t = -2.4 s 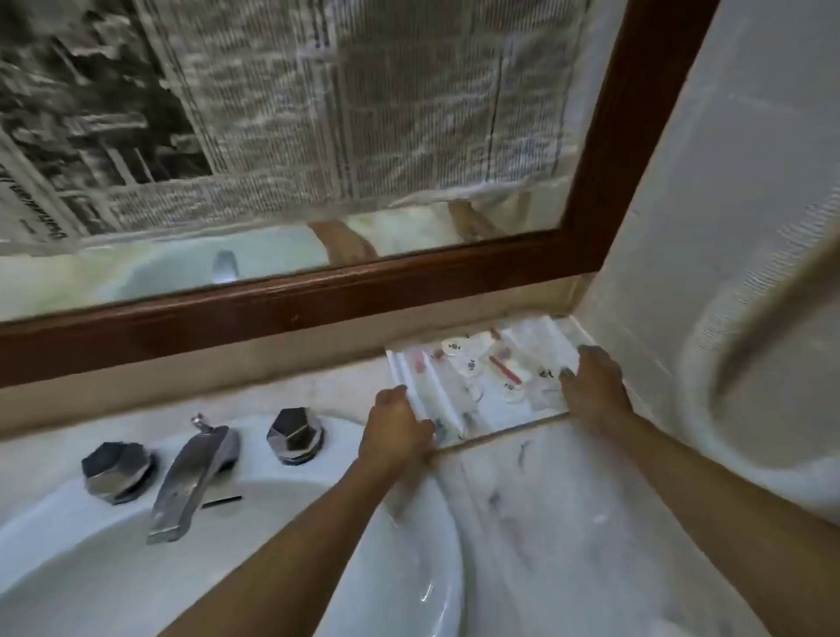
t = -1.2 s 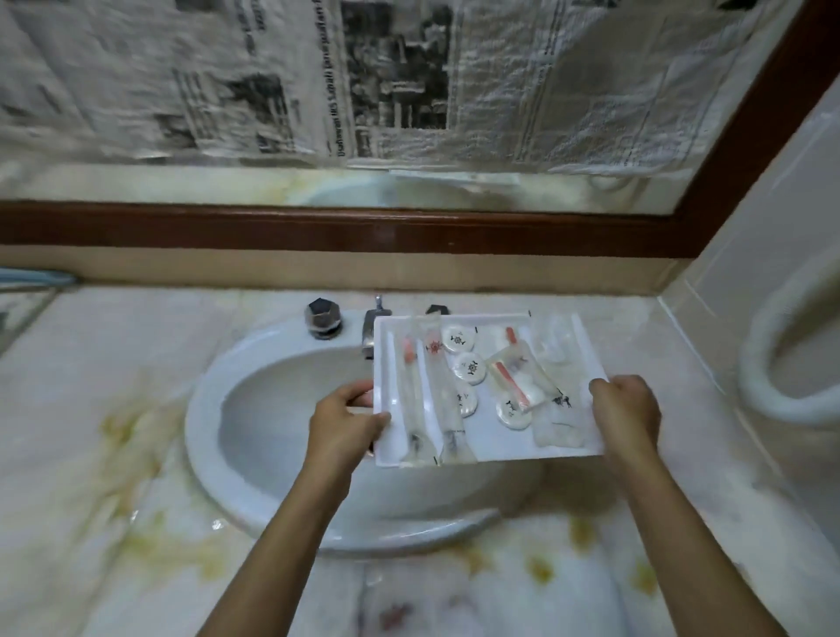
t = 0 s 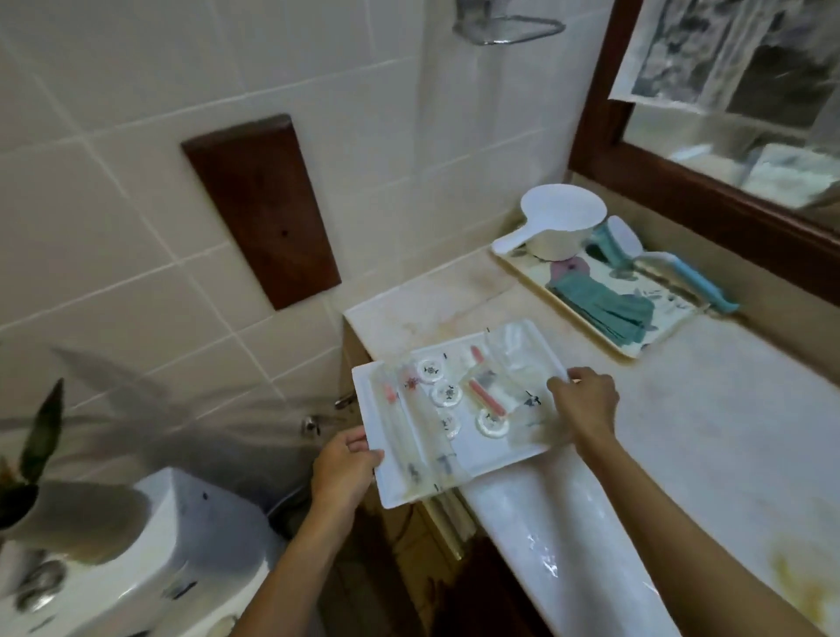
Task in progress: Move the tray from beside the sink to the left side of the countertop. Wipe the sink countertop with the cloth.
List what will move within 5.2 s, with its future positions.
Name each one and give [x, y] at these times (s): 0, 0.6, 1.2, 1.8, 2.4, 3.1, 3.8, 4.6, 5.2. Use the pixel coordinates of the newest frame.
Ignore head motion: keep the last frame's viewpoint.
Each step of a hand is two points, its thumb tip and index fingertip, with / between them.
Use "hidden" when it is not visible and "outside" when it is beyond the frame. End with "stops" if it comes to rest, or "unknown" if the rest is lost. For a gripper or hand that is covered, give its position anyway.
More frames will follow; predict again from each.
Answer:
white tray of toiletries: [466, 410] [409, 320] [451, 308] stops
green cloth: [604, 306] [604, 306] [556, 296] [594, 284] [655, 512] [707, 471] [781, 474] [686, 609] [653, 606]
left hand: [380, 453]/[379, 428] [359, 350]/[350, 339] [449, 326]/[454, 304] [483, 360]/[487, 341] [548, 366]/[560, 352] [574, 378]/[583, 365] [594, 377]/[602, 363] [588, 378]/[596, 362] [583, 380]/[595, 364]
right hand: [557, 378]/[566, 372] [466, 285]/[473, 273] [536, 284]/[554, 262] [596, 257]/[587, 253] [615, 450]/[639, 443] [676, 391]/[693, 384] [755, 394]/[792, 389] [667, 517]/[690, 493] [636, 521]/[671, 498]

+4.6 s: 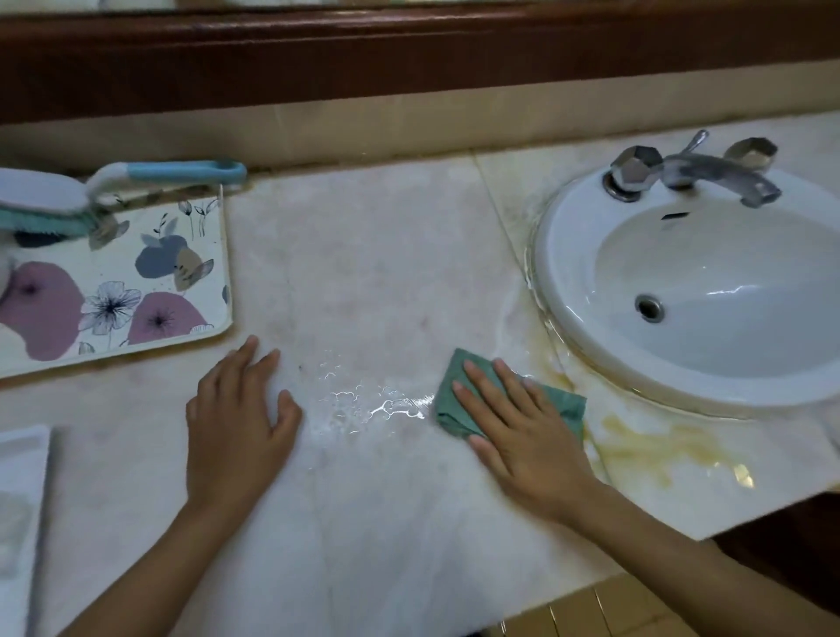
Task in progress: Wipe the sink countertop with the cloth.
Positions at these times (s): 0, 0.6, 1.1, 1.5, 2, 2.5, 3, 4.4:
green cloth: [505, 402] [500, 461] [461, 529] [496, 342] [544, 463] [492, 301] [489, 336] [495, 224]
left hand: [286, 397]/[273, 359] [285, 399]/[274, 362] [281, 418]/[271, 378] [283, 389]/[274, 353] [276, 408]/[267, 374] [361, 349]/[354, 302] [383, 350]/[375, 307] [379, 339]/[371, 300]
right hand: [470, 433]/[458, 384] [462, 475]/[458, 418] [424, 560]/[416, 492] [452, 335]/[472, 294] [500, 436]/[535, 392] [456, 290]/[481, 258] [447, 340]/[456, 293] [462, 237]/[473, 205]

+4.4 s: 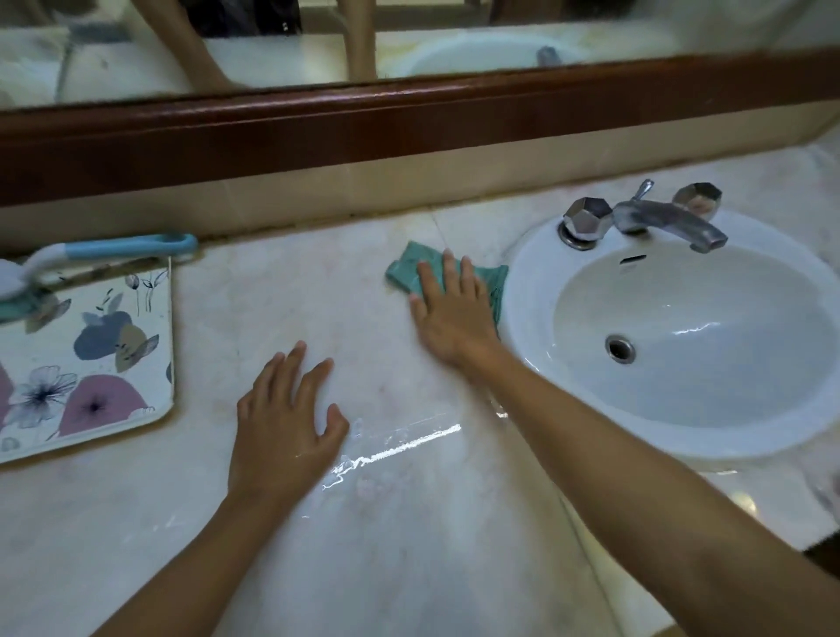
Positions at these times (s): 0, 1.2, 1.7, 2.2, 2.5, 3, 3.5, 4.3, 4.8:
green cloth: [449, 280] [656, 571] [497, 481] [777, 543] [622, 543] [672, 550] [597, 556] [652, 536] [769, 561]
left hand: [332, 412]/[324, 368] [333, 424]/[324, 378] [341, 421]/[318, 388] [512, 545]/[507, 504] [509, 511]/[499, 466] [497, 503]/[489, 463] [454, 502]/[451, 458] [410, 478]/[395, 433] [602, 553]/[592, 495]
right hand: [417, 295]/[427, 261] [616, 560]/[641, 509] [465, 483]/[482, 428] [760, 557]/[788, 527] [578, 543]/[586, 484] [637, 549]/[619, 485] [552, 585]/[525, 522] [600, 528]/[596, 470] [733, 572]/[714, 504]

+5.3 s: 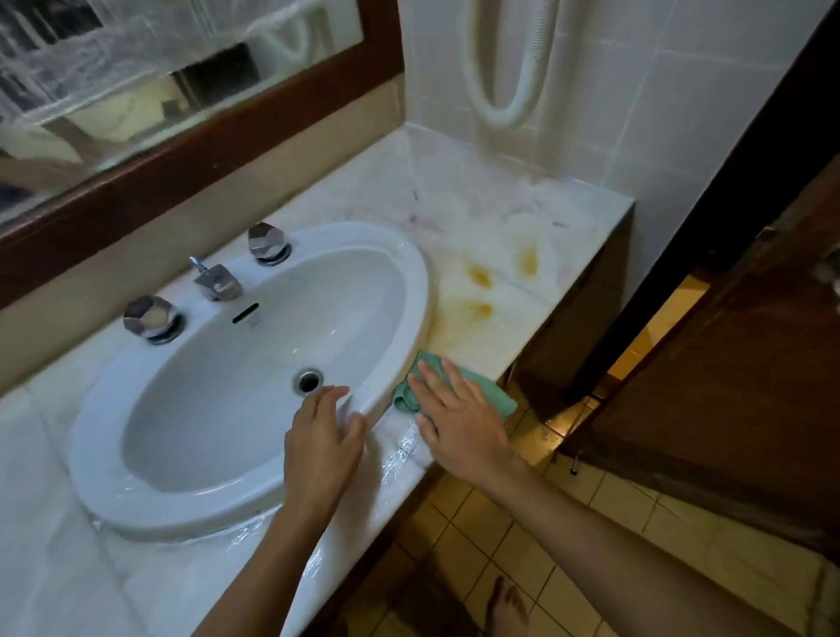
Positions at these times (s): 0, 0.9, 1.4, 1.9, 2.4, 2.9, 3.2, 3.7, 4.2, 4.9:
green cloth: [451, 389] [568, 254] [527, 224] [535, 203] [469, 259] [457, 201] [483, 276] [502, 281] [466, 409] [381, 485]
left hand: [352, 416]/[348, 392] [419, 318]/[395, 290] [447, 275]/[420, 251] [447, 246]/[431, 231] [439, 271]/[420, 257] [434, 262]/[419, 250] [429, 271]/[422, 256] [384, 409]/[372, 389] [209, 636]/[189, 615] outside
right hand: [419, 408]/[415, 369] [575, 224]/[561, 224] [504, 223]/[507, 201] [515, 197]/[517, 180] [452, 269]/[440, 251] [439, 203]/[434, 187] [459, 285]/[457, 261] [477, 287]/[471, 264] [469, 408]/[446, 379] [356, 513]/[338, 475]

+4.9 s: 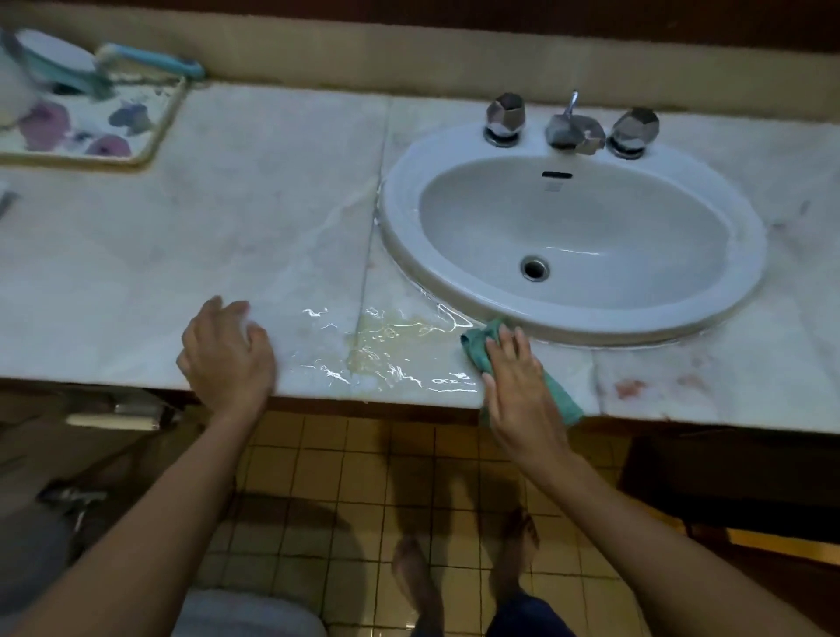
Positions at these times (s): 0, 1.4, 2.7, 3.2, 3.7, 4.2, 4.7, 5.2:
green cloth: [517, 374] [276, 319] [623, 402] [687, 271] [652, 202] [568, 209] [572, 214] [666, 263]
left hand: [250, 328]/[240, 306] [185, 346]/[198, 317] [453, 350]/[461, 328] [611, 285]/[690, 201] [564, 191]/[571, 174] [570, 242]/[560, 223] [552, 225]/[543, 218] [571, 254]/[554, 195]
right hand: [486, 372]/[491, 337] [244, 340]/[228, 307] [601, 371]/[586, 340] [669, 234]/[637, 218] [618, 223]/[650, 206] [576, 220]/[578, 207] [568, 240]/[582, 226] [676, 255]/[655, 246]

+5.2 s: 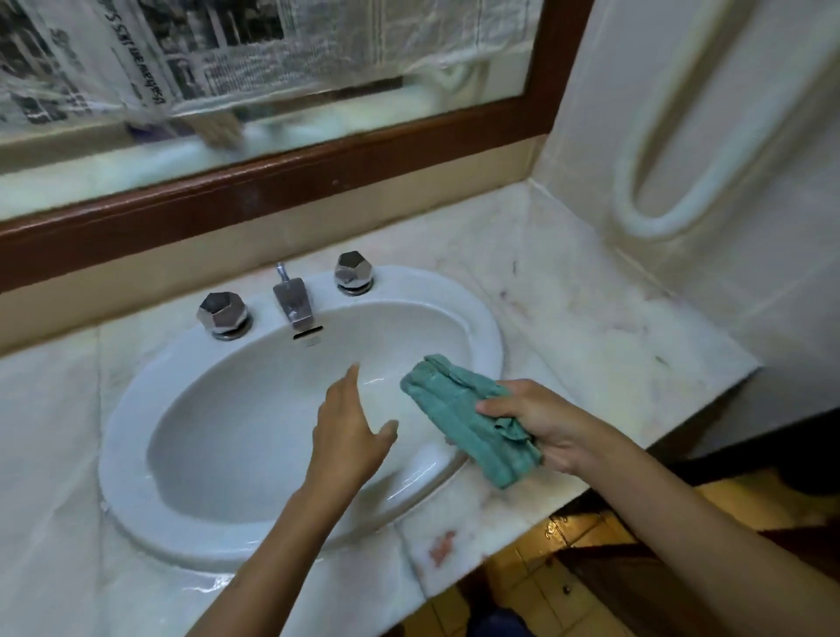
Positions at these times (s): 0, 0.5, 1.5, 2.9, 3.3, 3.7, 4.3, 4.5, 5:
green cloth: [470, 418] [608, 336] [619, 341] [612, 443] [587, 462] [382, 601] [159, 523] [123, 442] [92, 479]
left hand: [394, 420]/[357, 365] [538, 333]/[506, 303] [527, 321]/[507, 306] [437, 456]/[439, 468] [346, 580]/[344, 545] outside outside outside outside
right hand: [474, 409]/[455, 401] [592, 336]/[585, 306] [592, 336]/[593, 311] [579, 432]/[572, 395] [549, 439]/[580, 406] [338, 622]/[369, 551] [104, 540]/[138, 477] [71, 457]/[104, 405] [46, 513]/[38, 471]

